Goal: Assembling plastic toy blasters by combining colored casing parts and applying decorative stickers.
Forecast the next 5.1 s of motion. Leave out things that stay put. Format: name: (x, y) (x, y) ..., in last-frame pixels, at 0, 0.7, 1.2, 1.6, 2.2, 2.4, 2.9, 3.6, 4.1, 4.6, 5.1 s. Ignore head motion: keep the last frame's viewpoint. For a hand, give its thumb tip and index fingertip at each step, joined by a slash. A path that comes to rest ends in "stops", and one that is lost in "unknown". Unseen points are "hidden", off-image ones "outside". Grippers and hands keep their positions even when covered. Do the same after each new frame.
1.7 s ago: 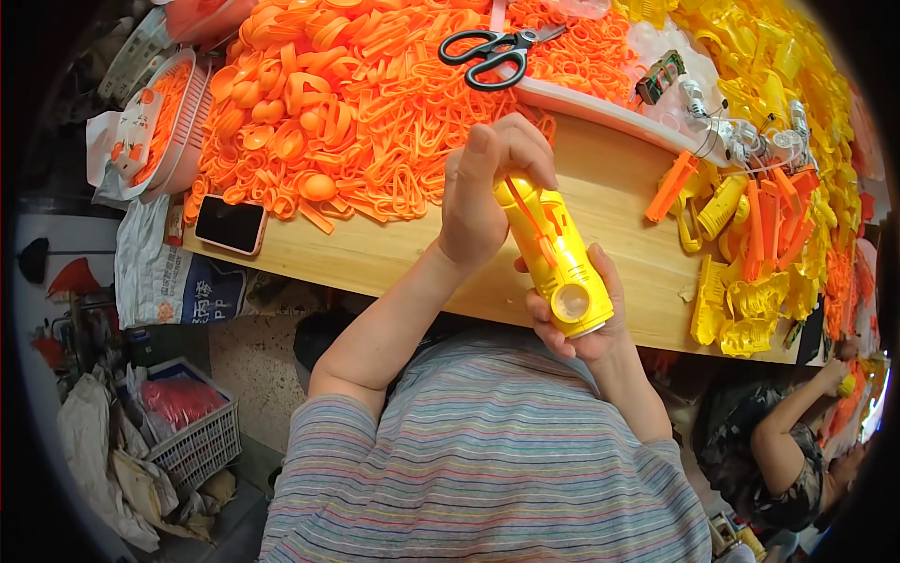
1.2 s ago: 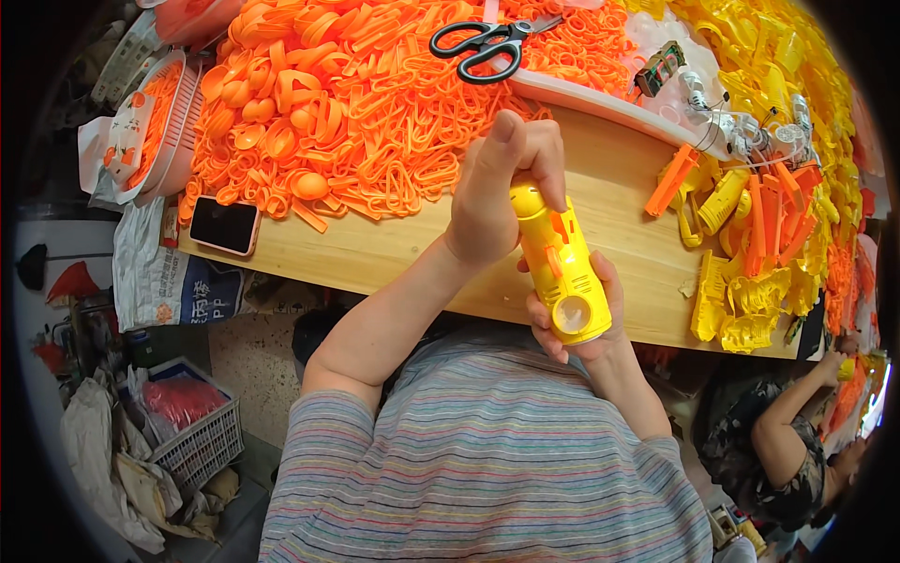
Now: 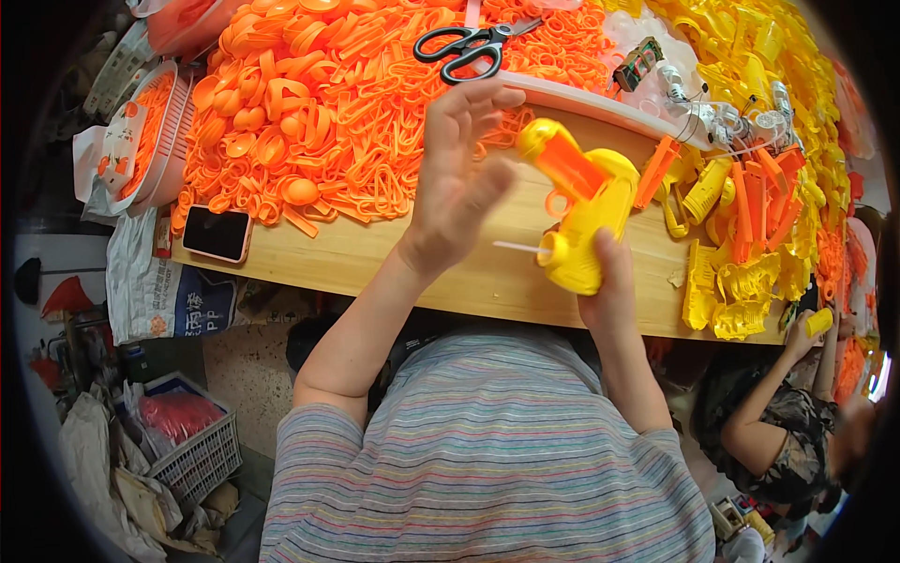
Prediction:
yellow toy blaster body: (588, 218) (557, 228) (573, 237) (585, 230) (592, 244) (589, 239) (571, 251) (543, 279) (530, 312) (522, 348) (540, 214)
orange nozzle ring: hidden hidden hidden hidden (411, 1) outside (576, 181) (530, 235) (505, 290) (505, 330) (538, 159)
left hand: (506, 160)/(483, 79) (531, 263)/(564, 230) (535, 220)/(545, 184) (452, 39)/(446, 24) outside/(411, 2) outside (587, 195)/(595, 162) (562, 201)/(564, 221) (531, 262)/(564, 266) (533, 299)/(568, 283) (504, 176)/(508, 175)
right hand: (606, 228)/(582, 201) (590, 201)/(531, 217) (565, 246)/(580, 177) (574, 235)/(586, 186) (585, 241)/(590, 201) (584, 233)/(592, 191) (558, 263)/(566, 202) (520, 297)/(524, 240) (512, 329)/(507, 276) (499, 362)/(502, 294) (578, 172)/(525, 182)

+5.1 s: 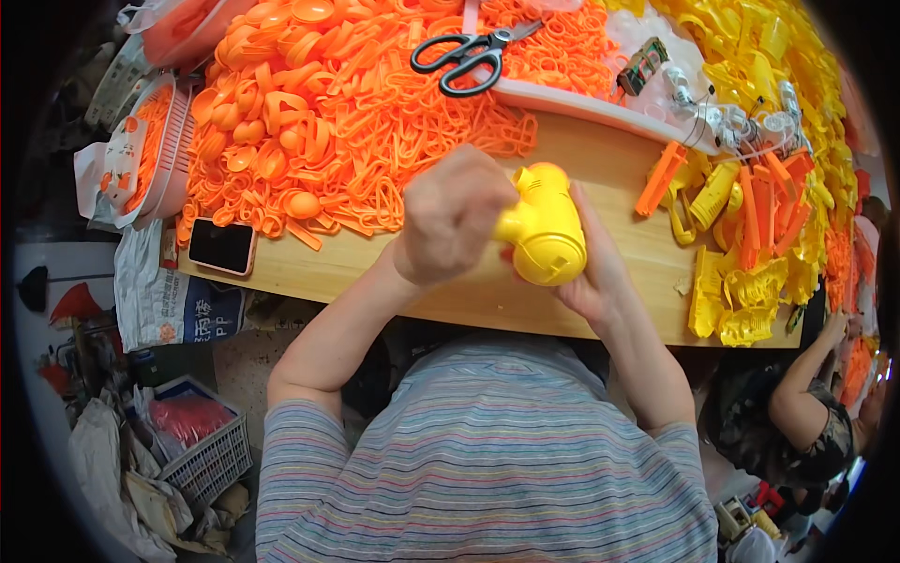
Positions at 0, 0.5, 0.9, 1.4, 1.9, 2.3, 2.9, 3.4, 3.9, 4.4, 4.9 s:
yellow toy blaster body: (546, 229) (543, 209) (565, 209) (542, 216) (534, 219) (536, 221) (536, 241) (534, 265) (521, 268) (533, 219) (536, 236)
orange nozzle ring: (544, 170) hidden hidden hidden hidden hidden hidden hidden hidden hidden (531, 293)
orange dome cap: hidden hidden hidden hidden hidden hidden (532, 208) (536, 211) (538, 214) (541, 216) (558, 185)
left hand: (508, 196)/(513, 192) (451, 131)/(498, 178) (409, 38)/(397, 28) (345, 24)/(336, 19) (381, 45)/(357, 45) (375, 34)/(358, 41) (553, 120)/(541, 143) (586, 199)/(557, 201) (563, 208)/(537, 214) (290, 166)/(280, 159) (398, 137)/(401, 164)
right hand: (586, 184)/(531, 194) (512, 246)/(551, 169) (529, 236)/(565, 184) (509, 243)/(544, 189) (503, 244)/(539, 189) (504, 247)/(541, 191) (499, 247)/(534, 194) (493, 268)/(517, 220) (489, 266)/(511, 219) (508, 238)/(542, 193) (525, 214)/(546, 180)

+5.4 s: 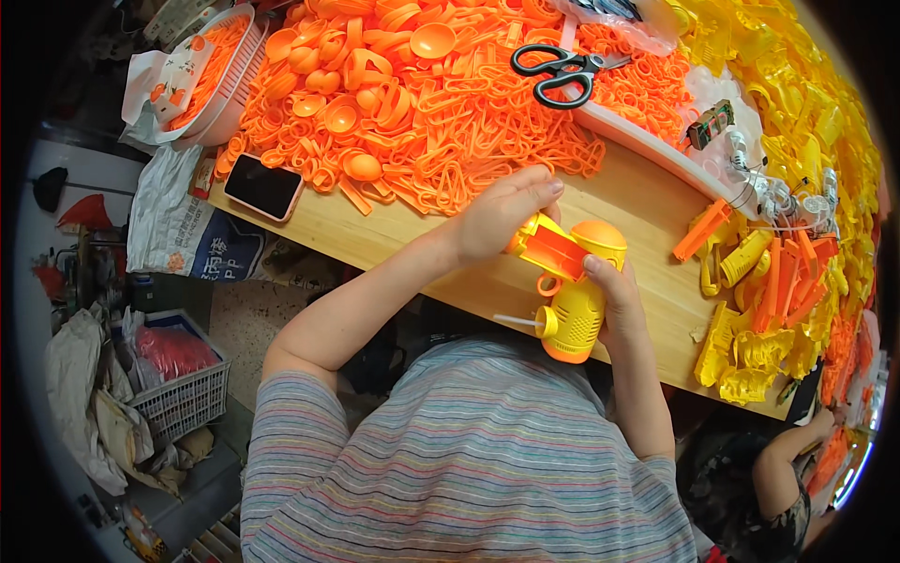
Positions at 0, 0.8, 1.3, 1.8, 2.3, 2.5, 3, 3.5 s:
yellow toy blaster body: (579, 293) (565, 331) (564, 304) (585, 294) (592, 294) (598, 284) (603, 288) (552, 303)
orange nozzle ring: (565, 350) hidden hidden (561, 350) (567, 341) (569, 331) (599, 345) (576, 352)
orange dome cap: (599, 235) (604, 346) (609, 303) (618, 248) (623, 248) (630, 244) (605, 230) hidden
small orange handle cap: (515, 242) (500, 307) (501, 277) (552, 219) (565, 211) (576, 200) (531, 233) (473, 283)
narrow orange trim clip: hidden hidden hidden hidden (417, 204) (412, 195) (444, 244) (584, 262)
left hand: (554, 183)/(548, 212) (532, 221)/(537, 301) (529, 215)/(535, 255) (414, 212)/(410, 204) (411, 202)/(404, 195) (402, 197)/(400, 189) (444, 252)/(447, 238) (584, 272)/(585, 260)
right hand: (586, 257)/(573, 237) (546, 368)/(589, 304) (554, 334)/(591, 274) (613, 252)/(584, 248) (641, 262)/(598, 242) (647, 274)/(602, 247) (642, 264)/(587, 248) (615, 249)/(533, 262)

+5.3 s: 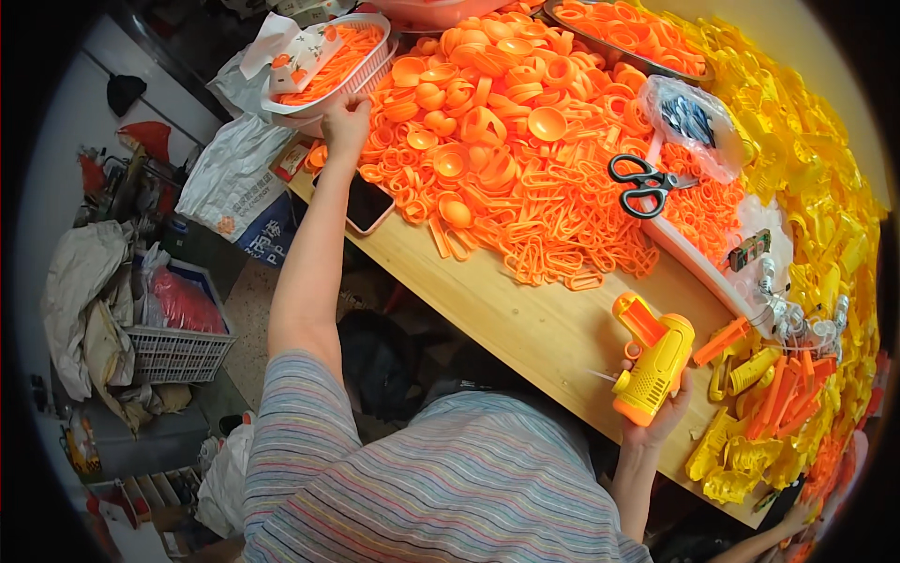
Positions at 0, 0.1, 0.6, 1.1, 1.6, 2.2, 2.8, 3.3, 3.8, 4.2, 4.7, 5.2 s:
yellow toy blaster body: (655, 366) (657, 366) (652, 363) (681, 360) (688, 366) (671, 352) (686, 345) (727, 394) (728, 424) (719, 414) (712, 414) (667, 381)
orange nozzle ring: (633, 411) (634, 411) (630, 409) (651, 398) (650, 401) (634, 384) (640, 366) (691, 402) (695, 432) (684, 423) (680, 425) (637, 417)
orange dome cap: (678, 322) (679, 322) (675, 319) (716, 318) (726, 329) (712, 316) (734, 326) (769, 389) hidden hidden hidden hidden
small orange handle cap: (623, 304) (626, 304) (620, 301) (670, 283) (683, 289) (671, 275) (698, 277) (751, 335) (751, 368) (737, 356) (728, 361) (647, 323)
small orange collar ring: hidden hidden hidden (544, 269) (621, 331) (637, 339) (651, 332) (706, 370) (710, 400) (697, 391) (692, 394) (629, 386)
left hand: (368, 100)/(364, 100) (371, 110)/(368, 111) (388, 151)/(381, 143) (532, 258)/(548, 245) (615, 321)/(625, 315) (629, 358)/(638, 327) (643, 384)/(651, 317) (598, 453)/(639, 407) (588, 423)/(612, 369) (620, 389)/(627, 377) (580, 345)/(579, 341) (545, 368)/(542, 364)
right hand: (690, 366)/(662, 336) (690, 367)/(664, 336) (689, 364)/(662, 331) (714, 372)/(690, 333) (720, 381)/(698, 338) (683, 355)/(669, 321) (694, 347)/(685, 320) (746, 397)/(746, 372) (747, 427)/(750, 402) (738, 415)/(738, 389) (732, 415)/(732, 390) (680, 378)/(670, 355)

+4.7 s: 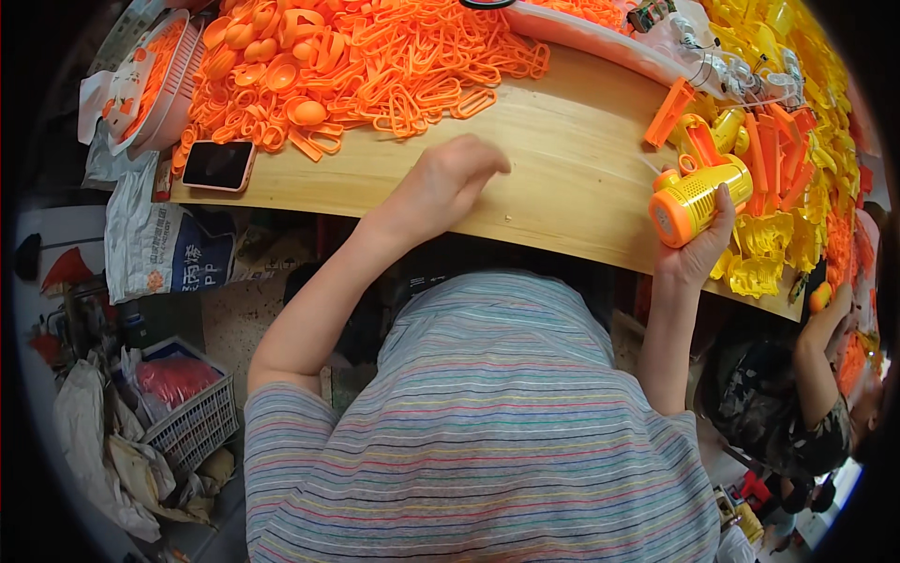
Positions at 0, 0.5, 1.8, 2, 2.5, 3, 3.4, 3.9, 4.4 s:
yellow toy blaster body: (700, 196) (627, 174) (534, 148) (512, 147) stops
orange nozzle ring: (669, 220) (614, 227) hidden hidden (578, 151) stops
orange dome cap: hidden hidden (491, 131) (470, 144) (456, 134) stops
small orange handle cap: (686, 124) (566, 114) (470, 198) (473, 216) (466, 211) stops
small orange collar ring: (665, 179) (584, 195) hidden hidden (550, 172) stops
orange oval sticker frame: hidden hidden hidden hidden hidden (371, 19) (374, 25) (384, 26) (386, 32)
left hand: (501, 174)/(498, 170) (477, 218)/(470, 215) (384, 291)/(387, 276) (375, 135)/(372, 125) (399, 32)/(388, 13) (389, 22)/(379, 25) (380, 24)/(388, 21) (384, 32)/(388, 22) (393, 34)/(392, 27)
right hand: (724, 188)/(709, 164) (640, 162)/(616, 147) (542, 168)/(536, 124) (528, 164)/(511, 123) (548, 15)/(539, 3) outside outside outside outside

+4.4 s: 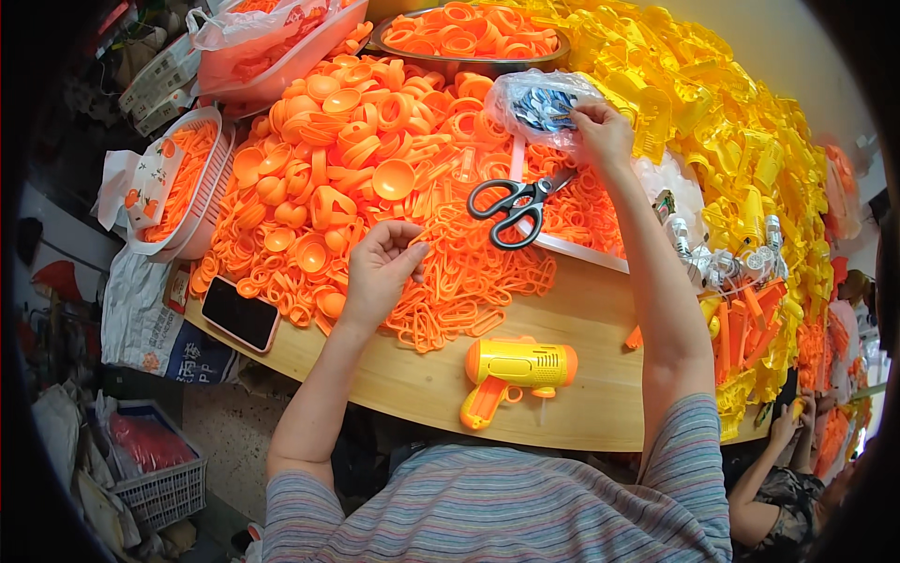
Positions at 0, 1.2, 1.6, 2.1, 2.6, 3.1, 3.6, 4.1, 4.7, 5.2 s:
yellow toy blaster body: (519, 365) (519, 365) (519, 365) (519, 365) (519, 365) (519, 365) (518, 365) (512, 365) (524, 366) (552, 384)
orange nozzle ring: (570, 365) (570, 365) (570, 365) (570, 365) (570, 365) hidden hidden hidden (573, 364) (563, 413)
orange oval sticker frame: (418, 238) (539, 293) (547, 316) (550, 323) (558, 332) (538, 339) (516, 364) (509, 362) (510, 365) hidden
blue label sticker: (574, 111) (540, 295) (547, 317) (550, 324) (558, 334) (539, 339) (518, 364) (509, 362) (510, 365) hidden
left hand: (424, 244)/(424, 231) (509, 290)/(517, 275) (520, 313)/(527, 298) (524, 322)/(531, 309) (536, 330)/(540, 312) (531, 352)/(540, 335) (501, 373)/(514, 356) (491, 366)/(498, 341) (494, 367)/(492, 341) (471, 335)/(468, 322)
right hand: (573, 112)/(576, 111) (566, 302)/(565, 282) (569, 325)/(565, 303) (574, 332)/(569, 309) (581, 346)/(598, 324) (541, 372)/(566, 366) (543, 359)/(538, 346) (527, 357)/(538, 350) (544, 374)/(577, 338) (536, 429)/(567, 370)

